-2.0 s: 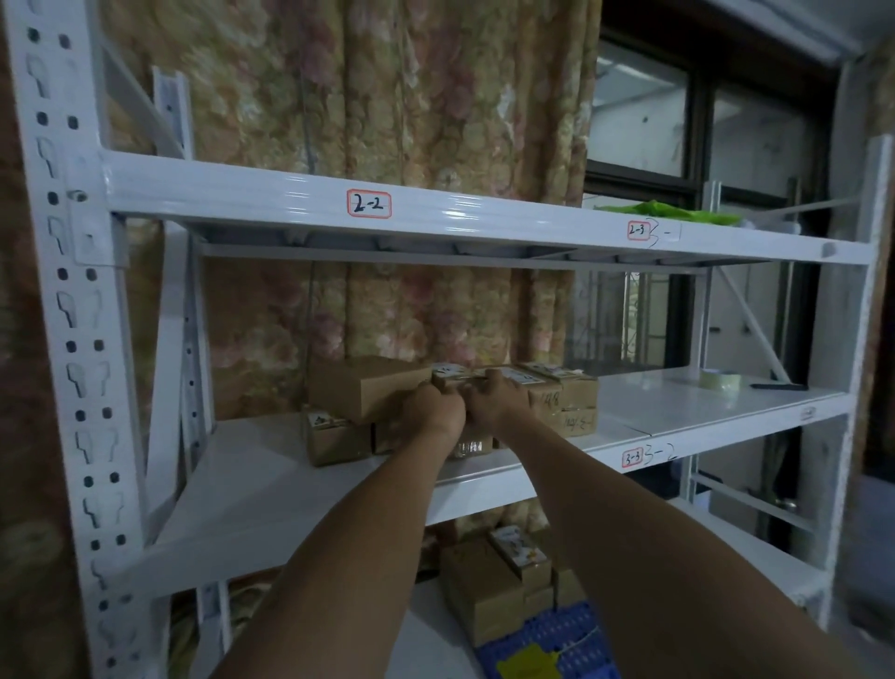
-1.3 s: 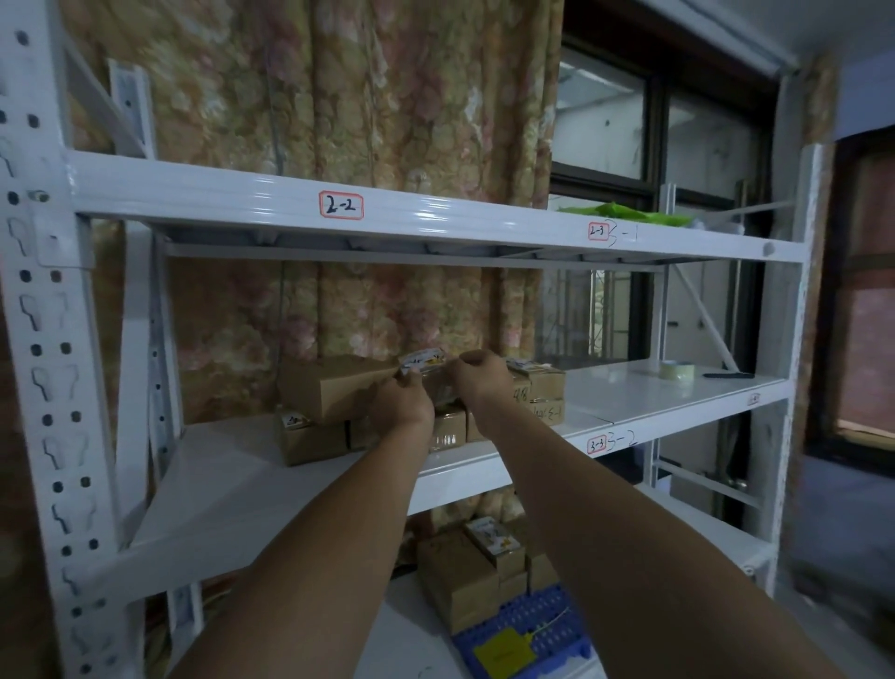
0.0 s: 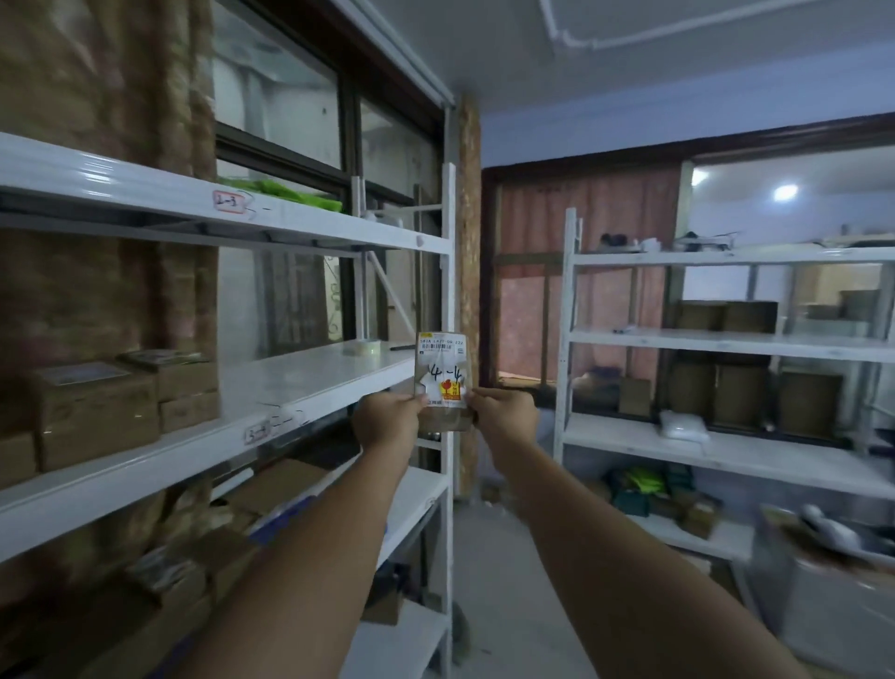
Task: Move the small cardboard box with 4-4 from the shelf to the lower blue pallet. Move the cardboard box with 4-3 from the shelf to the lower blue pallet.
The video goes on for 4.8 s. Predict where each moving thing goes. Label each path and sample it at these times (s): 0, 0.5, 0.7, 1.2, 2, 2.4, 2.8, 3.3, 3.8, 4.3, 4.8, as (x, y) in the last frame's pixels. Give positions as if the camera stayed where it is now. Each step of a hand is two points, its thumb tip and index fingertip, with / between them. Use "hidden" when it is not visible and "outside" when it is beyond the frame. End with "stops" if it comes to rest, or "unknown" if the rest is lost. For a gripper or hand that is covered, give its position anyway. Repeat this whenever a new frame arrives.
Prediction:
small cardboard box with 4-4 on a red and yellow label: (443, 378) (442, 445) (401, 456) (295, 474) (98, 594) (93, 606) (95, 607) (103, 601) stops
left hand: (426, 393)/(416, 400) (430, 448)/(416, 458) (390, 458)/(374, 470) (289, 474)/(277, 490) (93, 589)/(69, 620) (84, 604)/(74, 632) (85, 605)/(75, 635) (75, 610)/(76, 630) (139, 555)/(105, 581) (139, 586)/(90, 599) outside
right hand: (466, 395)/(468, 393) (463, 452)/(466, 459) (419, 461)/(424, 467) (311, 469)/(321, 478) (125, 571)/(140, 583) (123, 584)/(136, 591) (123, 583)/(135, 593) (134, 571)/(148, 587) (156, 544)/(158, 552) (126, 600)/(120, 590) outside

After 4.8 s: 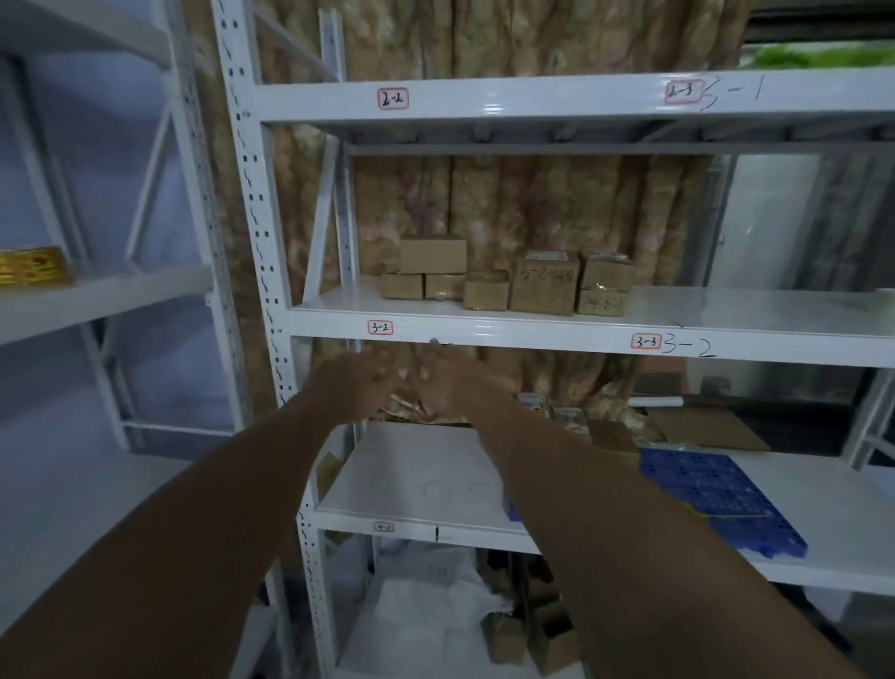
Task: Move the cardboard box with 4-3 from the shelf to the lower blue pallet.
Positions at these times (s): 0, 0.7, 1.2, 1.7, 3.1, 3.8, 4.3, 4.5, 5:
plain cardboard box marked 4-3: (432, 255) (432, 255) (427, 255) (433, 255) (774, 267) outside (848, 460) (787, 448) (690, 448)
left hand: (397, 371)/(382, 366) (370, 284)/(362, 268) (382, 224)/(382, 238) (388, 224)/(395, 257) (662, 266)/(667, 282) outside (798, 437)/(793, 443) (749, 430)/(747, 436) (698, 448)/(684, 441)
right hand: (407, 371)/(418, 348) (391, 273)/(414, 256) (429, 234)/(464, 233) (434, 228)/(453, 245) (803, 294)/(823, 308) outside (894, 471)/outside (830, 448)/(833, 451) (737, 446)/(738, 447)

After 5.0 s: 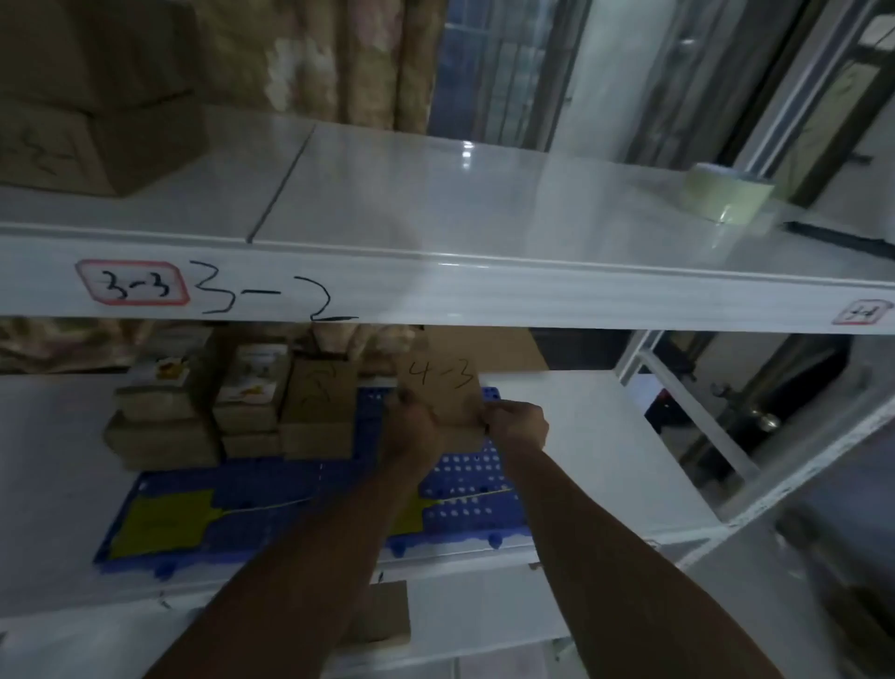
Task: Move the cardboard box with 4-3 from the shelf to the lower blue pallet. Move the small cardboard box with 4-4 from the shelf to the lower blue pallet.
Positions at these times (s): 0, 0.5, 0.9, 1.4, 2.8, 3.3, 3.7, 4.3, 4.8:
plain cardboard box marked 4-3: (441, 395) (412, 419) (402, 412) (398, 404) hidden hidden hidden hidden (395, 419)
left hand: (427, 415)/(417, 400) (409, 451)/(401, 409) (434, 444)/(425, 427) (428, 442)/(420, 421) unknown
right hand: (480, 408)/(484, 406) (460, 437)/(455, 432) (446, 427)/(442, 425) (440, 421)/(437, 420) unknown

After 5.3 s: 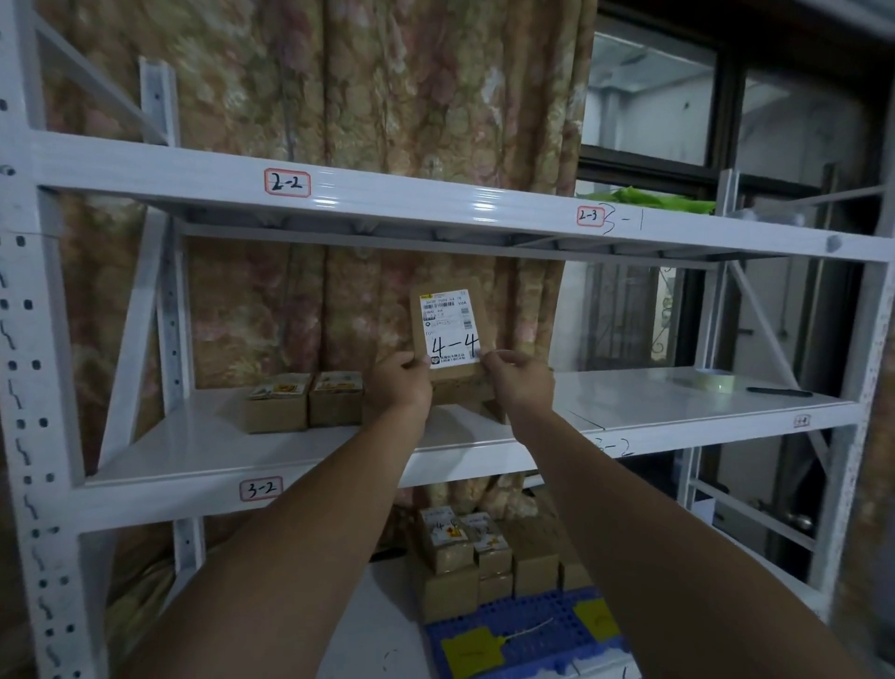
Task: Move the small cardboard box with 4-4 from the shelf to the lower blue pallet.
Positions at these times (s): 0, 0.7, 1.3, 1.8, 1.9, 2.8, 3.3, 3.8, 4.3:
larger cardboard box with white 4-4 label: (450, 343) (664, 363) outside (769, 532) (735, 520) (634, 530) (611, 534) stops
left hand: (427, 353)/(432, 357) (631, 396)/(621, 386) outside/(882, 501) (748, 532)/(747, 542) (713, 519)/(715, 532) (646, 526)/(636, 530) (642, 546)/(618, 531) (638, 538)/(619, 520) (609, 532)/(569, 516)
right hand: (484, 346)/(486, 353) (715, 393)/(709, 399) outside (805, 540)/(814, 561) (765, 524)/(774, 545) (660, 524)/(667, 537) (641, 528)/(648, 546) (642, 518)/(644, 534) (620, 522)/(602, 509)

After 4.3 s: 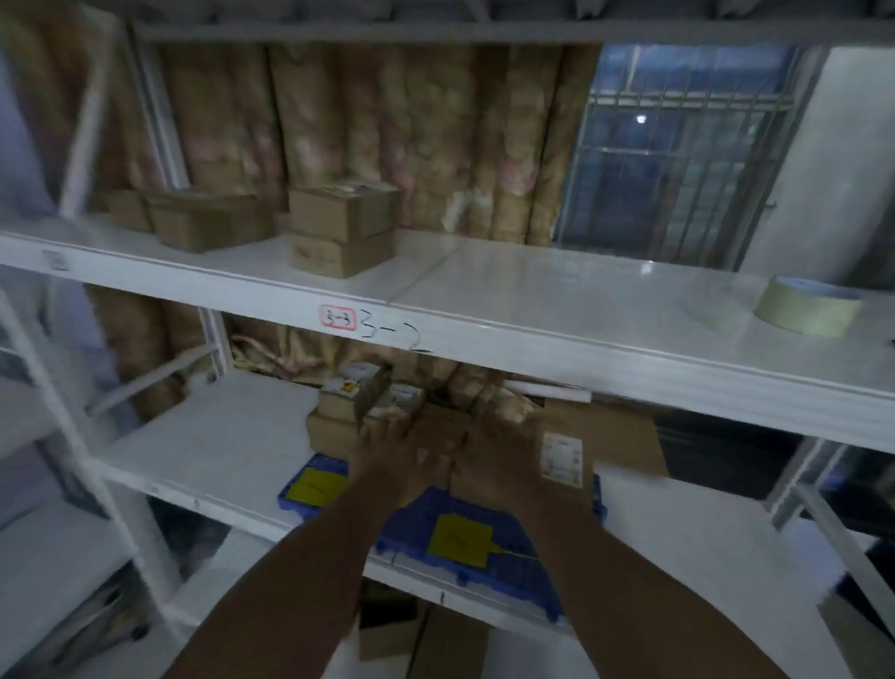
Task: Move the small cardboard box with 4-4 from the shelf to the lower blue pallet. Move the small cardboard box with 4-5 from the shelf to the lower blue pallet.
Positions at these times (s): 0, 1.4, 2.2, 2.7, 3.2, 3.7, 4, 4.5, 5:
small cardboard box with torn red and yellow label: (129, 209) hidden hidden (103, 204) (35, 172) outside (80, 121) (354, 279) outside
left hand: (437, 446)/(418, 412) outside (75, 177)/(94, 159) (106, 181)/(125, 199) (64, 187)/(80, 188) (33, 128)/(46, 130) (110, 144)/(127, 149) (315, 266)/(363, 263) (722, 678)/outside
right hand: (454, 442)/(462, 422) outside (99, 176)/(145, 159) (104, 195)/(135, 196) (1, 187)/(82, 175) (30, 124)/(46, 118) (88, 142)/(116, 134) (357, 337)/(409, 309) outside

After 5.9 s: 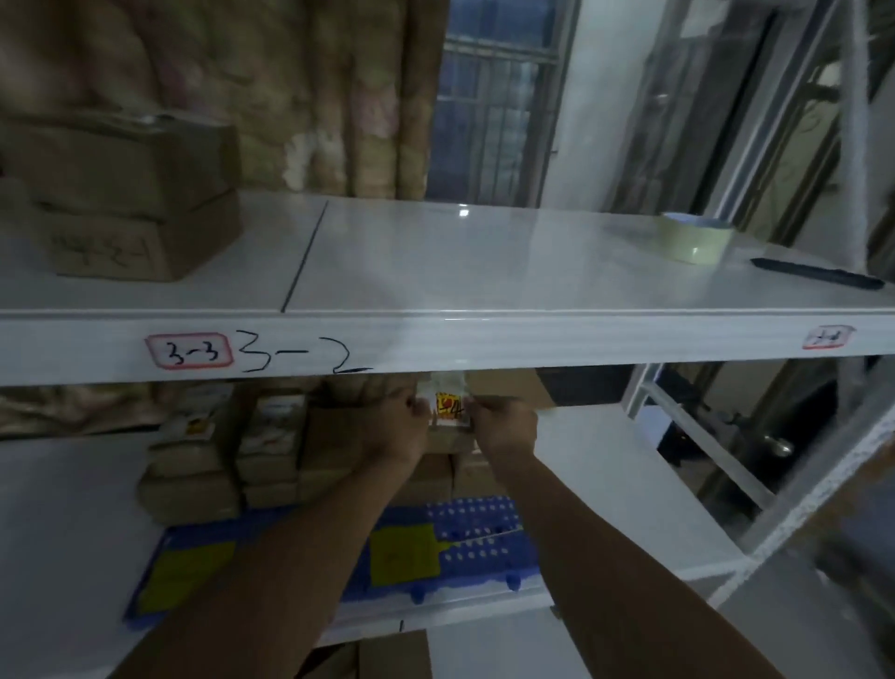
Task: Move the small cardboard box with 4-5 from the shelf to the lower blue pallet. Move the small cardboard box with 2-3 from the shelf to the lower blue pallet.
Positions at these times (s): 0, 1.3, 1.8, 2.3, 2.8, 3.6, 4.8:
small cardboard box with torn red and yellow label: (447, 412) (376, 415) (408, 422) (405, 419) (402, 436) hidden hidden
left hand: (420, 394)/(421, 408) (357, 417)/(357, 404) (390, 423)/(391, 414) (387, 426)/(389, 410) (148, 460)/(116, 455) unknown
right hand: (472, 392)/(467, 412) (403, 409)/(409, 412) (432, 425)/(429, 429) (427, 422)/(428, 415) (216, 472)/(230, 447) unknown

